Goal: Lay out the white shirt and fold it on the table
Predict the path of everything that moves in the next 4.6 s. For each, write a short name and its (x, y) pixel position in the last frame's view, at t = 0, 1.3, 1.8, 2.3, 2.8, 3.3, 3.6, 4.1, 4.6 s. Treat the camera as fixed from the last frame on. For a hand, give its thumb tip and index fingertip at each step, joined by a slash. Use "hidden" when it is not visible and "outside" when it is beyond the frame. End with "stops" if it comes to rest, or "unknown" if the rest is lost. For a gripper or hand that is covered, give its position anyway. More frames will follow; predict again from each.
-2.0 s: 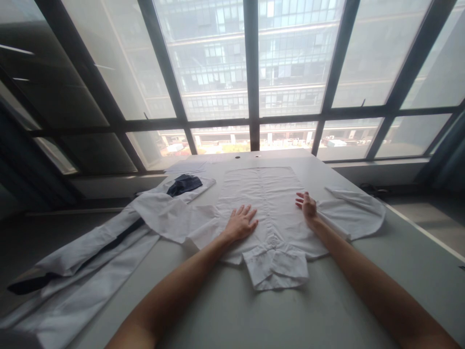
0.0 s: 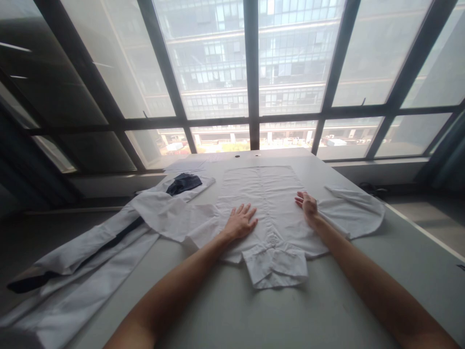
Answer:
right hand: (304, 193)/(297, 193) (303, 192)/(296, 195) (303, 191)/(298, 194) (303, 191)/(296, 193) (300, 188)/(292, 188) (286, 182)/(276, 181) unknown

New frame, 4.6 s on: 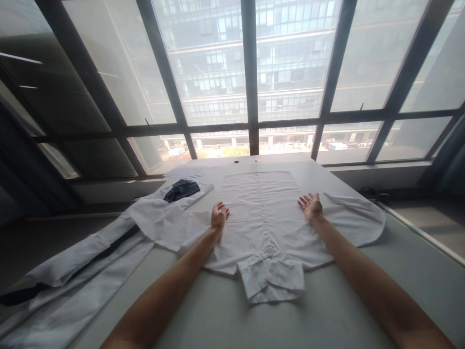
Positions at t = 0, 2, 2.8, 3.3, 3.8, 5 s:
left hand: (226, 207)/(224, 201) (252, 222)/(261, 222) (256, 222)/(259, 221) (254, 220)/(252, 210) (253, 227)/(253, 204) (229, 201)/(226, 193)
right hand: (317, 194)/(309, 190) (360, 168)/(358, 173) (271, 225)/(270, 226) (313, 197)/(306, 194) (310, 208)/(304, 203) (304, 203)/(302, 206)

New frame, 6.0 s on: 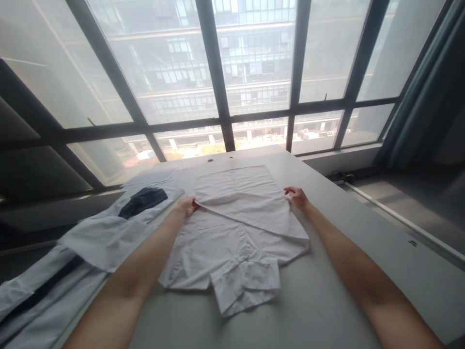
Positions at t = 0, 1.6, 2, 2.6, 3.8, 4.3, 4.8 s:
left hand: (200, 196)/(199, 193) (206, 198)/(204, 186) (295, 229)/(298, 217) (318, 263)/(312, 231) (302, 225)/(294, 207) (258, 200)/(255, 192) (203, 194)/(201, 188)

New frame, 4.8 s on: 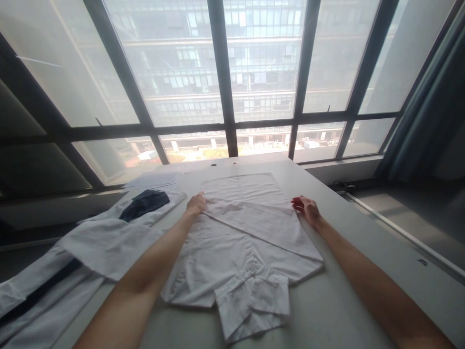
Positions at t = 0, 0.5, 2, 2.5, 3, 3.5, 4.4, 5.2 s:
left hand: (206, 199)/(204, 193) (210, 191)/(209, 182) (225, 204)/(222, 197) (222, 202)/(221, 196) (222, 204)/(219, 199) (222, 204)/(218, 199) (222, 203)/(218, 198) (236, 201)/(235, 190)
right hand: (298, 196)/(294, 199) (304, 192)/(297, 198) (288, 204)/(287, 204) (291, 207)/(289, 203) (286, 199)/(286, 203) (309, 195)/(296, 196) (320, 235)/(301, 248) (308, 201)/(297, 200)

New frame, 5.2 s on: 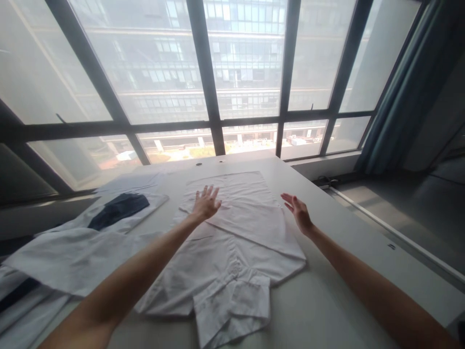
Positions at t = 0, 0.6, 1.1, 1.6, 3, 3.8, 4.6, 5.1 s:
left hand: (223, 202)/(221, 190) (297, 255)/(298, 231) (296, 251)/(293, 225) (297, 255)/(293, 226) (234, 214)/(236, 204) (227, 206)/(226, 198) (206, 213)/(206, 204) (217, 235)/(220, 224)
right hand: (292, 197)/(282, 196) (296, 194)/(282, 199) (293, 195)/(281, 202) (290, 196)/(279, 203) (299, 197)/(289, 194) (275, 214)/(267, 215) (271, 219)/(267, 218) (263, 242)/(258, 231)

